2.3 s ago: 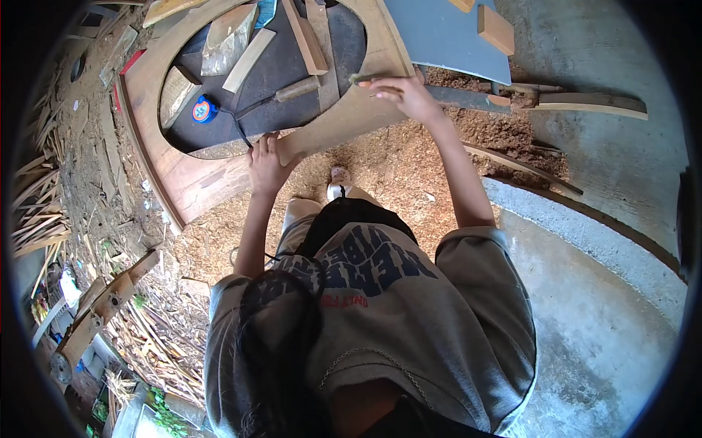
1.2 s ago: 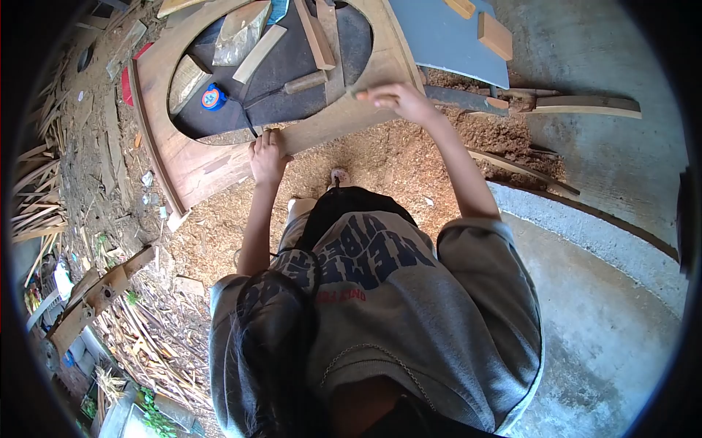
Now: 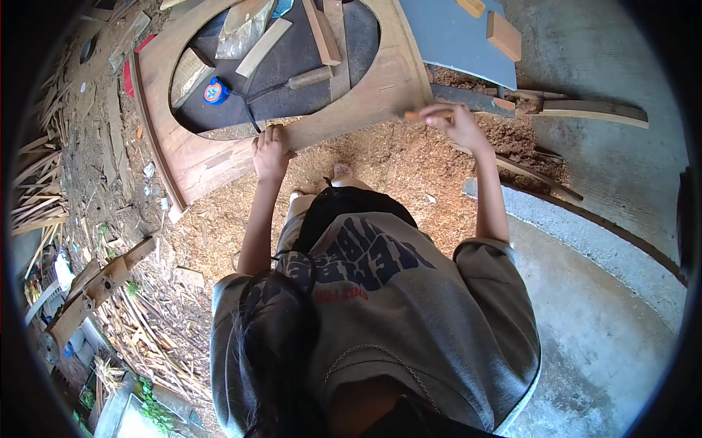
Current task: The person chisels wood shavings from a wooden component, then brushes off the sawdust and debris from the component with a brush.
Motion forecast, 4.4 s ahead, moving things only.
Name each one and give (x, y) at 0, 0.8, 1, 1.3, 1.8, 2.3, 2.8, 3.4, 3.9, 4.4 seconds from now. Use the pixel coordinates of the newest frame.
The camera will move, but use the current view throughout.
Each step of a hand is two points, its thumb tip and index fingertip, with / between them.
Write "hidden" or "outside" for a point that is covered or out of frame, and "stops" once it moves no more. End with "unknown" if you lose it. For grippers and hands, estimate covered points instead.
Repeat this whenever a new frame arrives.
paintbrush with orange wooden handle: (423, 115) (364, 114) (313, 122) (244, 158) (248, 165) (244, 166) (212, 183) (207, 194) (325, 130) (303, 142)
left hand: (294, 155)/(278, 127) (371, 122)/(372, 100) (325, 128)/(322, 114) (259, 158)/(252, 146) (262, 161)/(257, 148) (256, 158)/(249, 147) (224, 171)/(215, 168) (214, 183)/(207, 178) (335, 135)/(334, 121) (309, 144)/(308, 131)
right hand: (421, 121)/(418, 116) (349, 129)/(372, 107) (363, 126)/(377, 107) (384, 122)/(389, 112) (386, 125)/(388, 118) (378, 124)/(379, 117) (374, 121)/(376, 114) (379, 121)/(379, 114) (383, 127)/(383, 120) (373, 120)/(372, 114)

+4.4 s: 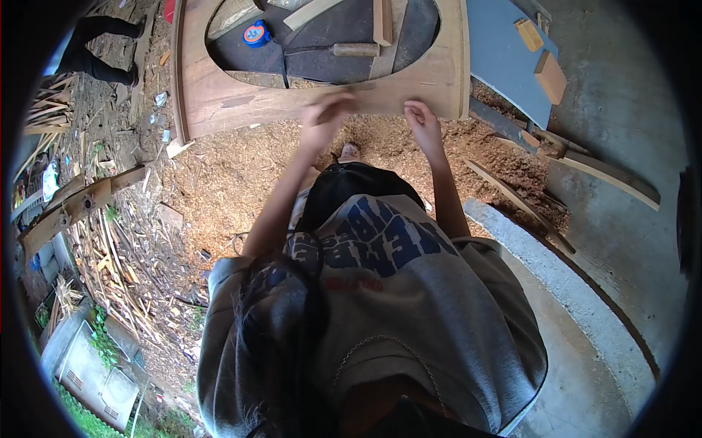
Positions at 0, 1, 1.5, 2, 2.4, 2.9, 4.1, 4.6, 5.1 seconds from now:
paintbrush with orange wooden handle: (332, 107) (228, 113) (261, 106) (314, 100) (228, 108) (203, 108) (177, 26) outside outside
left hand: (338, 111)/(342, 99) (247, 110)/(246, 101) (280, 105)/(278, 94) (320, 104)/(323, 91) (227, 115)/(227, 100) (204, 117)/(204, 103) (174, 28)/(184, 23) (180, 2)/outside outside
right hand: (406, 110)/(407, 104) (402, 110)/(404, 110) (401, 111)/(403, 110) (401, 111)/(404, 109) (404, 107)/(407, 108) (399, 100)/(404, 100) (315, 97)/(321, 98) (316, 106)/(322, 108) (317, 111)/(322, 112)

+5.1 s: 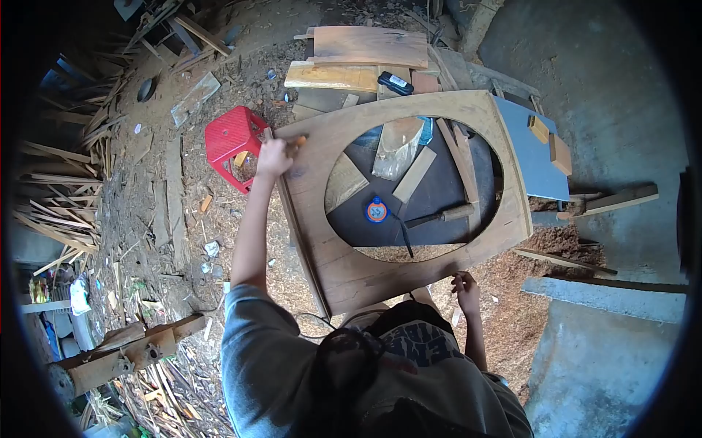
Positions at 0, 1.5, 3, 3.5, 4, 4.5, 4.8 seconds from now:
paintbrush with orange wooden handle: (293, 143) (311, 233) (433, 281) (505, 266) (490, 247) (469, 238) (480, 226)
left hand: (292, 150)/(294, 144) (313, 240)/(319, 229) (442, 281)/(442, 271) (500, 270)/(503, 256) (369, 288)/(357, 281) (313, 303)/(308, 302) (322, 303)/(312, 297)
right hand: (457, 276)/(455, 274) (467, 262)/(464, 261) (533, 281)/(528, 278) (502, 286)/(515, 262) (495, 244)/(491, 249) (464, 241)/(470, 250) (469, 228)/(474, 238)

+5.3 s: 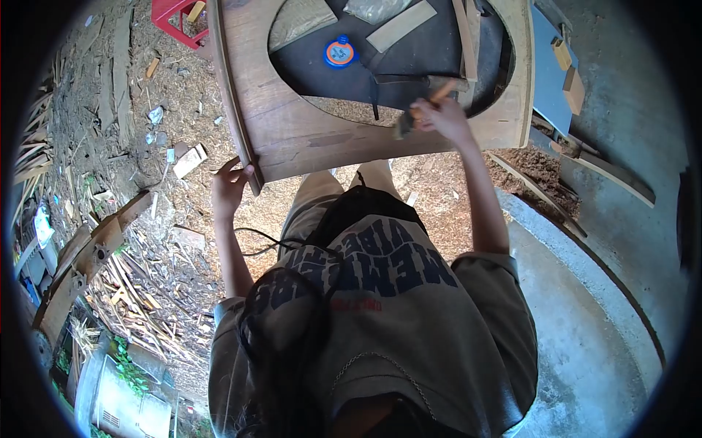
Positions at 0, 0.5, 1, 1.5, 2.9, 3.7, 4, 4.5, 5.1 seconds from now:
paintbrush with orange wooden handle: (426, 106) (326, 70) (327, 74) (346, 87) (353, 90) (468, 103) (504, 73) (499, 23) (501, 82)
right hand: (409, 100)/(411, 113) (323, 64)/(318, 71) (321, 66)/(320, 72) (334, 75)/(332, 83) (349, 93)/(360, 106) (465, 101)/(475, 107) (499, 78)/(508, 79) (497, 27)/(510, 32) (500, 78)/(509, 80)

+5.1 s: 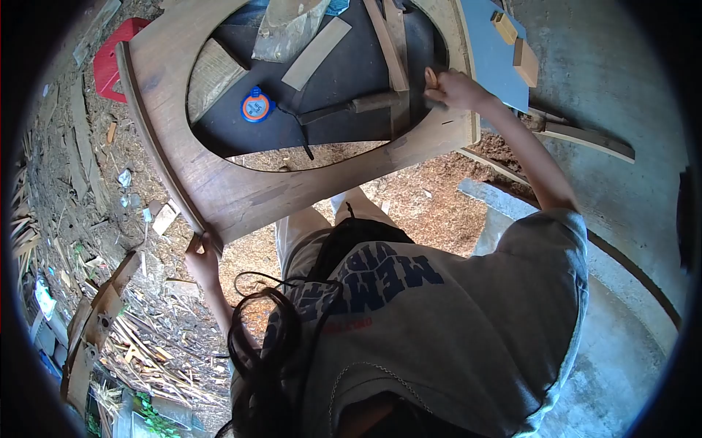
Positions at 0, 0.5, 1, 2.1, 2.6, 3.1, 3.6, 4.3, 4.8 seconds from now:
paintbrush with orange wooden handle: (432, 85) (427, 103) (376, 169) (383, 207) (357, 212) (275, 281) (309, 242) (372, 215) (375, 211)
left hand: (206, 233)/(202, 232) (206, 233)/(202, 232) (207, 234)/(202, 233) (234, 294)/(224, 284) (230, 303)/(223, 290) (201, 249)/(195, 247) (206, 230)/(202, 240) (200, 229)/(195, 239) (200, 230)/(192, 233)
right hand: (430, 81)/(441, 79) (416, 112)/(427, 118) (380, 168)/(380, 162) (371, 211)/(363, 205) (347, 220)/(346, 210) (276, 290)/(273, 288) (305, 251)/(307, 247) (360, 225)/(363, 218) (373, 215)/(374, 212)

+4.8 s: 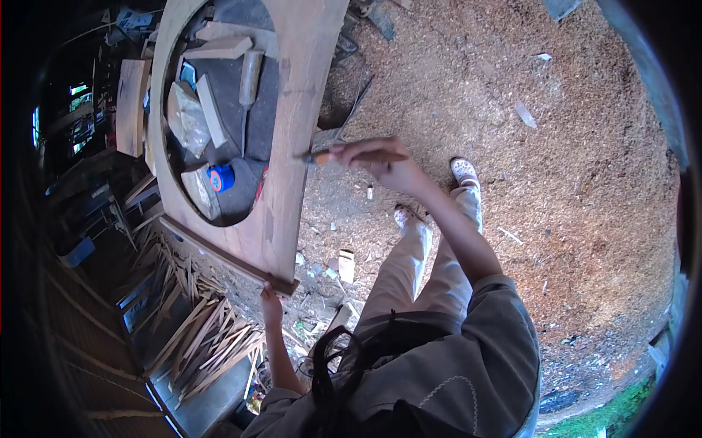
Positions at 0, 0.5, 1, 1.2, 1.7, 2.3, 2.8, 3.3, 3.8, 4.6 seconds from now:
paintbrush with orange wooden handle: (346, 157) outside outside outside (379, 44) (330, 241) (277, 292) (252, 289) (250, 288) (268, 310)
left hand: (266, 281)/(276, 284) (266, 283)/(275, 290) (266, 284)/(275, 290) (266, 285)/(273, 289) (267, 282)/(273, 285) (265, 281)/(278, 281) (260, 294)/(283, 290) (270, 313)/(279, 309) stops
right hand: (350, 161)/(342, 159) outside (407, 10)/(397, 9) outside (379, 52)/(373, 53) (333, 240)/(331, 233) (278, 294)/(276, 288) (250, 293)/(256, 288) (261, 299)/(259, 294) (271, 316)/(269, 309)

